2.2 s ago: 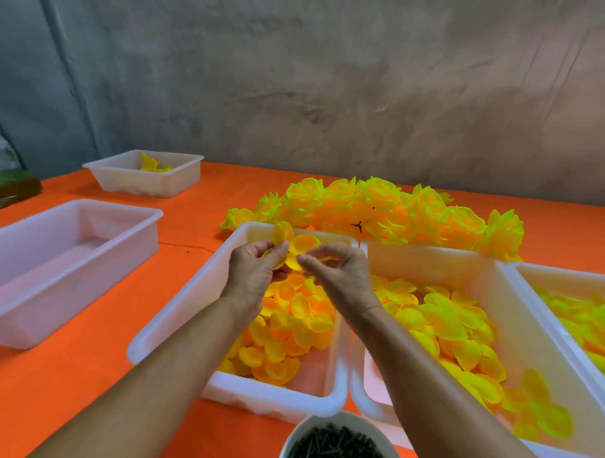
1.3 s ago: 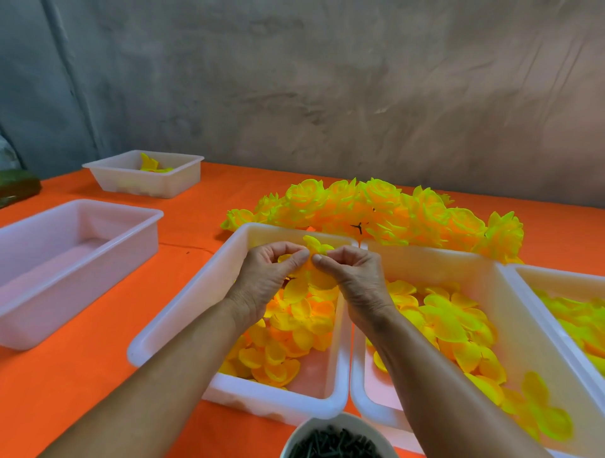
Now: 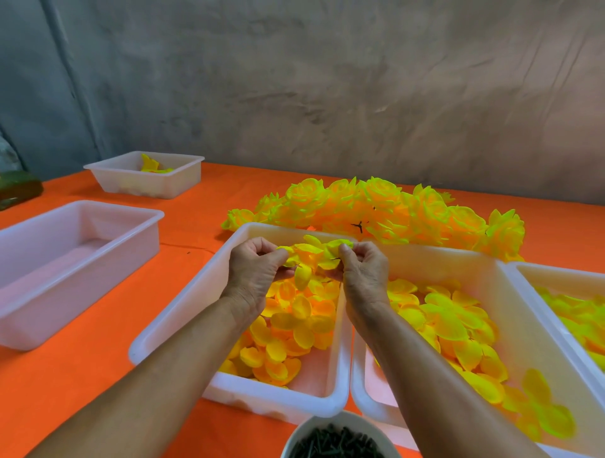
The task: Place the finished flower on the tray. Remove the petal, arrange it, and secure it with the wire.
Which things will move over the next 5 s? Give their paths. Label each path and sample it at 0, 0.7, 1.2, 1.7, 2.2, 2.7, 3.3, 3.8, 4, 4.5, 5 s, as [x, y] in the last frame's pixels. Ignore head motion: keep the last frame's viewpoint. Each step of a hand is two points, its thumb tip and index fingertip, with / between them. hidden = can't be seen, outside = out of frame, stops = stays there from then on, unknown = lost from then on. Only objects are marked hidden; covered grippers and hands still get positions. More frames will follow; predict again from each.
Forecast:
small yellow fabric petal stack: [313, 257] [306, 249] [314, 258] [311, 258] [316, 255] [365, 253] [312, 254] [307, 260] [304, 266] hidden hidden
small yellow fabric petal piece: hidden hidden hidden hidden hidden [284, 266] [286, 305] [286, 305] [286, 305] hidden hidden
left hand: [286, 255]/[282, 256] [288, 246]/[284, 247] [302, 252]/[301, 244] [301, 267]/[301, 259] [288, 266]/[294, 250] [265, 266]/[273, 251] [296, 258]/[299, 236] [292, 247]/[297, 252] [295, 254]/[291, 256] [277, 312]/[285, 317] [317, 288]/[298, 261]
right hand: [341, 244]/[339, 250] [318, 246]/[318, 243] [314, 253]/[330, 262] [308, 255]/[316, 257] [352, 243]/[350, 245] [385, 245]/[385, 247] [328, 248]/[318, 242] [311, 258]/[314, 238] [324, 259]/[324, 245] [450, 287]/[447, 275] [447, 312]/[465, 309]

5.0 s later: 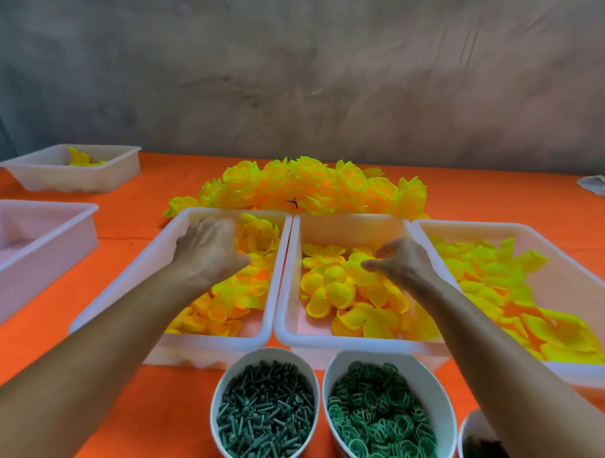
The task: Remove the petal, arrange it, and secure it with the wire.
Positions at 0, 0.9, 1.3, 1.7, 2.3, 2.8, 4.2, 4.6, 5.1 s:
rounded yellow fabric petal stack: hidden [350, 232] [348, 237] [392, 219] [398, 219] [398, 224] [370, 281] [369, 281] [383, 256]
rounded yellow fabric petal piece: hidden hidden hidden hidden hidden hidden [326, 243] [326, 233] [342, 292]
left hand: [247, 256]/[230, 235] [337, 235]/[330, 224] [335, 234]/[331, 231] [340, 241]/[342, 237] [348, 271]/[349, 247] [368, 290]/[385, 283] [313, 212]/[310, 221] [306, 208]/[303, 217] [327, 244]/[332, 240]
right hand: [360, 263]/[376, 261] [354, 240]/[345, 241] [367, 214]/[341, 233] [385, 221]/[387, 223] [401, 232]/[401, 217] [400, 232]/[407, 213] [373, 271]/[368, 256] [366, 277]/[365, 257] [400, 234]/[394, 225]

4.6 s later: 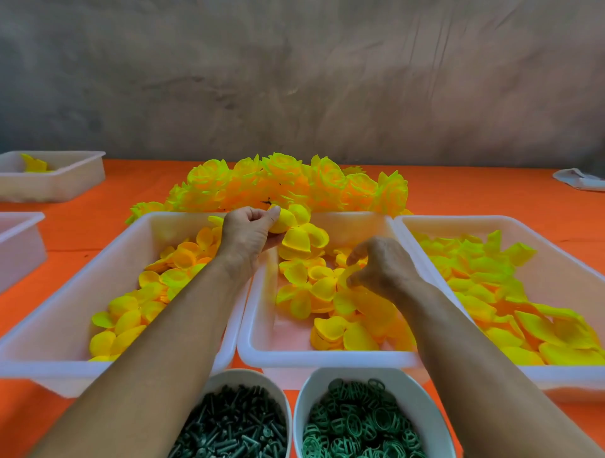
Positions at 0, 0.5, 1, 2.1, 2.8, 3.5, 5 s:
rounded yellow fabric petal stack: [352, 283] [365, 256] [353, 259] [342, 237] [354, 234] [352, 238] [320, 278]
rounded yellow fabric petal piece: [299, 231] [320, 298] [320, 298] [320, 298] [320, 298] hidden hidden
thin yellow fabric petal piece: hidden hidden hidden hidden [300, 227] [324, 287] hidden
left hand: [277, 206]/[274, 216] [303, 245]/[309, 241] [290, 249]/[298, 235] [332, 221]/[331, 230] [297, 220]/[292, 218] [331, 268]/[334, 264] [426, 234]/[433, 234]
right hand: [348, 280]/[346, 258] [382, 230]/[376, 221] [354, 234]/[355, 227] [344, 226]/[341, 219] [357, 225]/[370, 199] [353, 219]/[349, 217] [507, 254]/[509, 250]

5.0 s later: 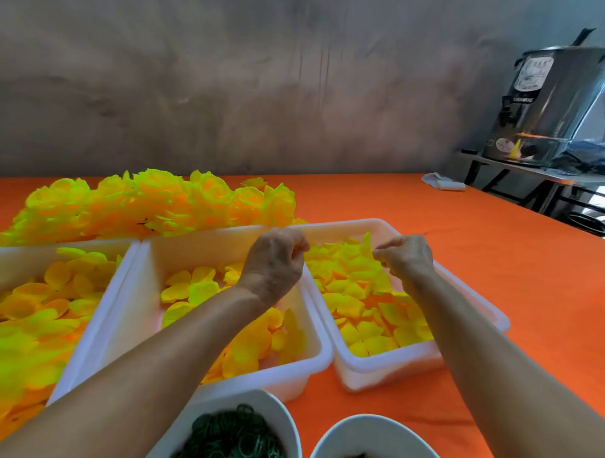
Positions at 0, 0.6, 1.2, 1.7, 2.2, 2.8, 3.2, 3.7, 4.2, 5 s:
pointed yellow fabric petal stack: hidden [348, 281] [343, 234] [325, 247] [321, 242] [317, 238] [324, 239] [323, 245] [379, 224] [375, 220]
pointed yellow fabric petal piece: hidden hidden hidden hidden hidden hidden hidden hidden [280, 218] [354, 280]
left hand: [298, 245]/[306, 244] [291, 255]/[300, 253] [313, 239]/[301, 219] [319, 250]/[321, 239] [305, 239]/[304, 238] [302, 237]/[300, 234] [314, 243]/[306, 235] [321, 248]/[317, 252] [272, 206]/[281, 212] [348, 281]/[353, 263]
right hand: [372, 253]/[374, 249] [356, 275]/[355, 265] [360, 238]/[360, 221] [339, 255]/[327, 250] [345, 252]/[329, 249] [337, 247]/[333, 248] [328, 247]/[331, 247] [318, 265]/[329, 262] [385, 219]/[386, 228] [377, 223]/[382, 219]

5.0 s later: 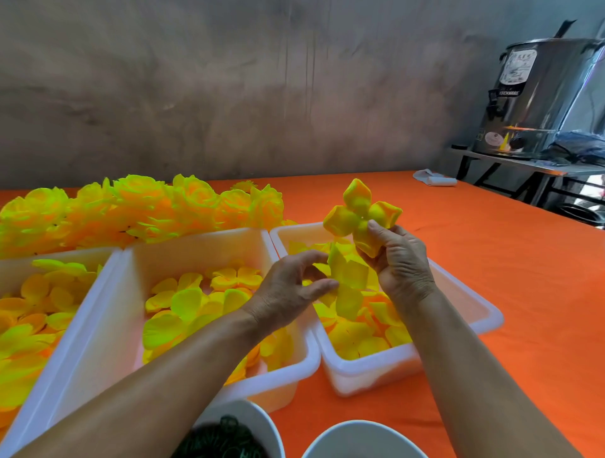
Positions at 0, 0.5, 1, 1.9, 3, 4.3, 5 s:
pointed yellow fabric petal stack: [362, 217] [356, 239] [337, 254] [317, 256] [363, 220] [326, 254] [330, 245]
pointed yellow fabric petal piece: [342, 280] [350, 302] hidden hidden hidden hidden hidden
pointed yellow fabric petal piece: hidden hidden hidden hidden [336, 274] [338, 301] hidden
left hand: [336, 281]/[340, 262] [336, 288]/[334, 279] [327, 256]/[313, 237] [296, 238]/[288, 235] [324, 263]/[322, 244] [333, 267]/[323, 243] [273, 229]/[268, 231]
right hand: [364, 221]/[368, 216] [354, 224]/[360, 228] [326, 236]/[343, 248] [313, 258]/[313, 251] [362, 224]/[367, 217] [318, 245]/[334, 253] [326, 235]/[326, 237]

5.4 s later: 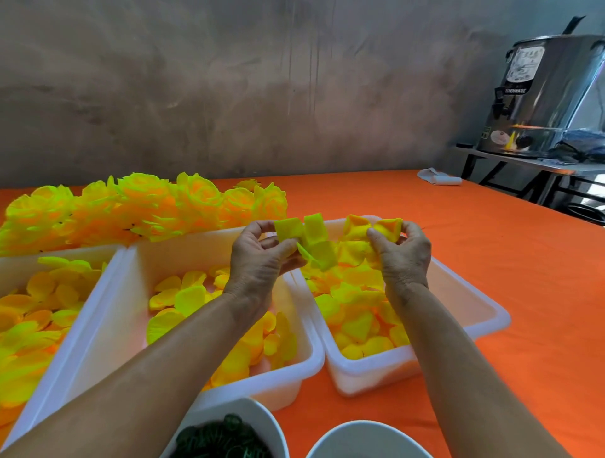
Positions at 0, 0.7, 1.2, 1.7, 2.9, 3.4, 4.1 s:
pointed yellow fabric petal piece: [306, 240] [340, 276] [327, 280] hidden hidden hidden hidden
left hand: [300, 237]/[285, 222] [330, 267]/[329, 262] [310, 241]/[305, 239] [263, 214]/[267, 217] outside outside outside
right hand: [367, 228]/[381, 225] [386, 237]/[402, 225] [338, 275]/[340, 254] [330, 284]/[334, 280] outside outside outside

